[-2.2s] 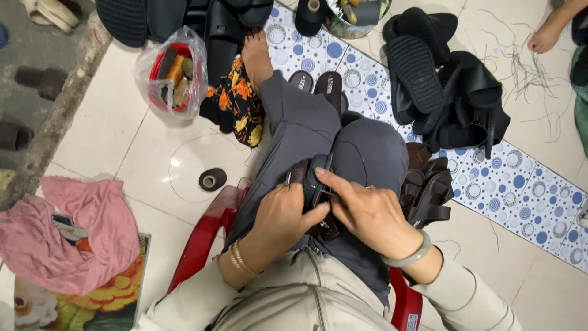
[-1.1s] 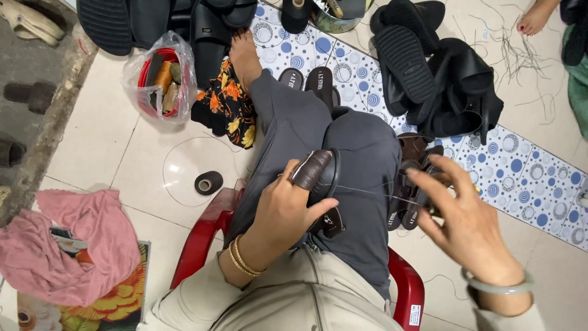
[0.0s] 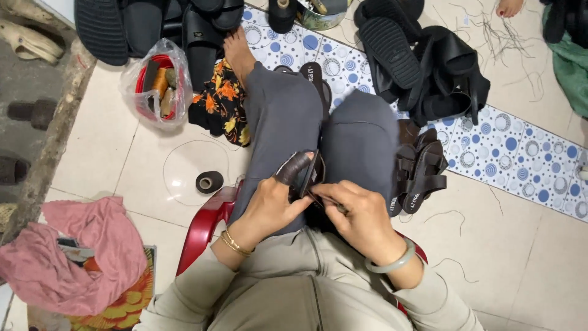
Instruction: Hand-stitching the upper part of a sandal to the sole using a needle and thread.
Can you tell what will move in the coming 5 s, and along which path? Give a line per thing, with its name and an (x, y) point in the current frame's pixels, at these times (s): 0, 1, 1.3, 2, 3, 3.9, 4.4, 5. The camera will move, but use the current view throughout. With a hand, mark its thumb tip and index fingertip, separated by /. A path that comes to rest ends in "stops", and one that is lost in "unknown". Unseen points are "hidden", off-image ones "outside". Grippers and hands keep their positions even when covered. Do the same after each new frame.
dark brown sandal with black sole: (311, 179) (313, 165) (313, 165) (310, 161) (312, 166) (315, 162) (309, 159) (315, 163)
stitching awl with wooden handle: (328, 201) (390, 176) (384, 208) hidden (328, 175) (327, 170) (320, 169) (384, 189)
left hand: (311, 196)/(308, 155) (248, 90)/(254, 102) (207, 87)/(224, 91) (312, 179)/(289, 179) (306, 192)/(285, 178) (273, 186)/(264, 189) (297, 176)/(297, 168) (315, 181)/(306, 152)
right hand: (325, 199)/(315, 196) (376, 175)/(375, 184) (390, 172)/(395, 192) (334, 173)/(318, 160) (331, 179)/(317, 157) (334, 179)/(323, 156) (328, 176)/(315, 154) (391, 201)/(385, 198)

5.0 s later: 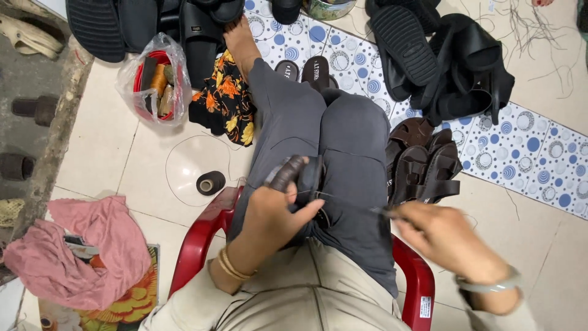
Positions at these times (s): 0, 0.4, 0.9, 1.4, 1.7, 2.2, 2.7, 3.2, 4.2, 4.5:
dark brown sandal with black sole: (312, 186) (310, 191) (314, 188) (311, 190) (307, 187) (307, 187) (307, 187) (301, 179) (312, 186) (308, 185)
stitching awl with wooden handle: (388, 212) (360, 202) (325, 217) (328, 196) (569, 191) (389, 209) hidden hidden (327, 193) (323, 191)
thin stitching thread: (347, 201) (326, 198) (320, 194) (313, 189) (438, 187) hidden hidden hidden hidden hidden
left hand: (313, 202)/(302, 172) (285, 209)/(260, 158) (310, 209)/(314, 160) (308, 212)/(313, 163) (282, 224)/(280, 186) (205, 91)/(236, 93) (221, 152)/(197, 141) (312, 199)/(283, 196) (290, 239)/(292, 212) (287, 192)/(290, 181)
right hand: (395, 227)/(389, 222) (341, 207)/(341, 195) (329, 218)/(337, 226) (321, 208)/(330, 202) (527, 179)/(535, 181) (382, 194)/(389, 211) (388, 200)/(379, 178) (331, 193)/(311, 176) (329, 203)/(325, 175) (326, 198)/(319, 173)

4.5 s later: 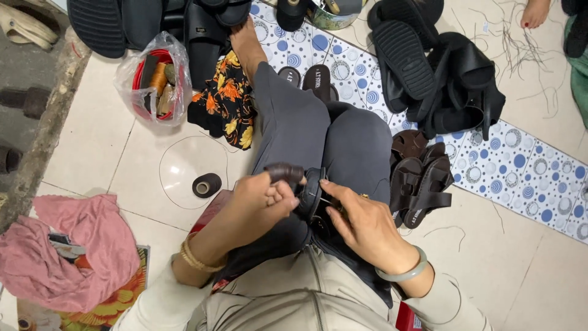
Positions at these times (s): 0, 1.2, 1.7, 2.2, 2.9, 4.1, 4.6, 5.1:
dark brown sandal with black sole: (313, 195) (313, 196) (308, 197) (303, 198) (303, 198) (304, 190) (296, 199) (299, 197)
stitching awl with wooden handle: (329, 202) (352, 240) hidden hidden (441, 204) hidden (307, 211) hidden
left hand: (294, 202)/(297, 191) (314, 223)/(315, 169) unknown
right hand: (331, 209)/(326, 185) (327, 241)/(333, 243) (391, 261)/(434, 224) (349, 239)/(346, 199) (429, 200)/(431, 180) (331, 221)/(296, 187) (313, 216)/(303, 191) (316, 219)/(302, 199)

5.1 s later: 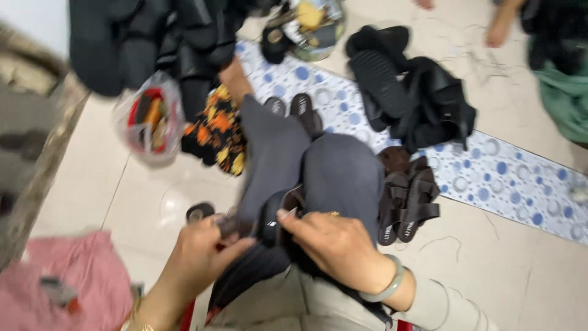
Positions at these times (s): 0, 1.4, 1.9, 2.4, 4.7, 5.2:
dark brown sandal with black sole: (278, 213) (284, 222) (297, 217) (285, 224) (285, 224) (298, 221)
stitching awl with wooden handle: hidden (326, 231) (291, 265) (514, 238) hidden (377, 267)
thin stitching thread: hidden (295, 235) (334, 231) (366, 228) hidden hidden
left hand: (251, 243)/(236, 240) (279, 254)/(251, 191) (293, 238)/(286, 210) (240, 291)/(255, 288) (191, 194)/(194, 161) (286, 258)/(277, 225)
right hand: (297, 234)/(281, 215) (309, 239)/(314, 229) (290, 260)/(289, 256) (492, 223)/(501, 220) unknown

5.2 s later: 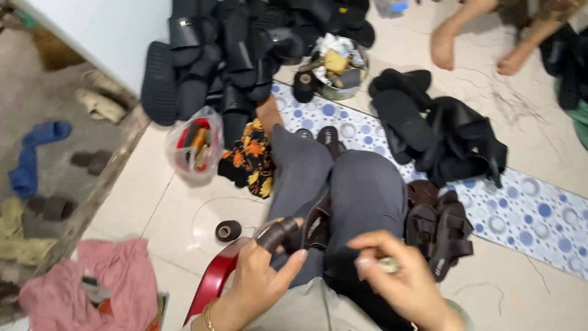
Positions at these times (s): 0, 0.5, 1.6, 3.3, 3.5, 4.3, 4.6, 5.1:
stitching awl with wooden handle: (386, 265) (319, 239) (317, 240) (329, 278) (564, 283) (366, 288) (427, 234) (370, 241)
left hand: (301, 250)/(295, 220) (308, 239)/(296, 195) (304, 256)/(294, 222) (305, 265)/(307, 223) (313, 258)/(303, 213) (241, 141)/(256, 139) (218, 173)/(231, 182) (319, 265)/(300, 208)
right hand: (362, 264)/(356, 249) (332, 242)/(313, 221) (323, 250)/(312, 221) (318, 283)/(325, 282) (567, 294)/(568, 259) (367, 250)/(379, 276) (407, 239)/(411, 221) (330, 258)/(313, 235)

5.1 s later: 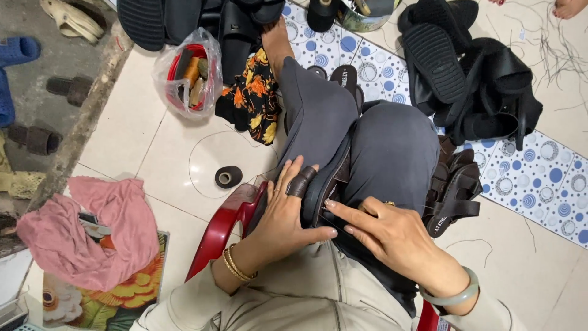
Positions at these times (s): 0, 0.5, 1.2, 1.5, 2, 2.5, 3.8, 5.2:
dark brown sandal with black sole: (327, 184) (331, 183) (324, 189) (327, 188) (330, 188) (352, 169) (333, 172) (334, 173)
stitching awl with wooden handle: (397, 213) (336, 214) (328, 216) (327, 222) (372, 265) (344, 244) (445, 221) (334, 220)
thin stitching thread: hidden hidden hidden (308, 219) (343, 240) hidden (371, 228) (372, 198)
left hand: (336, 234)/(317, 168) (326, 223)/(317, 174) (295, 252)/(304, 246) (305, 232)/(298, 208) (284, 218)/(270, 234) (326, 229)/(330, 196) (216, 118)/(223, 117) (288, 240)/(285, 229)
right hand: (349, 228)/(333, 203) (360, 227)/(330, 192) (341, 224)/(330, 200) (346, 231)/(327, 202) (387, 265)/(387, 268) (326, 248)/(331, 248) (428, 218)/(426, 201) (343, 232)/(335, 203)

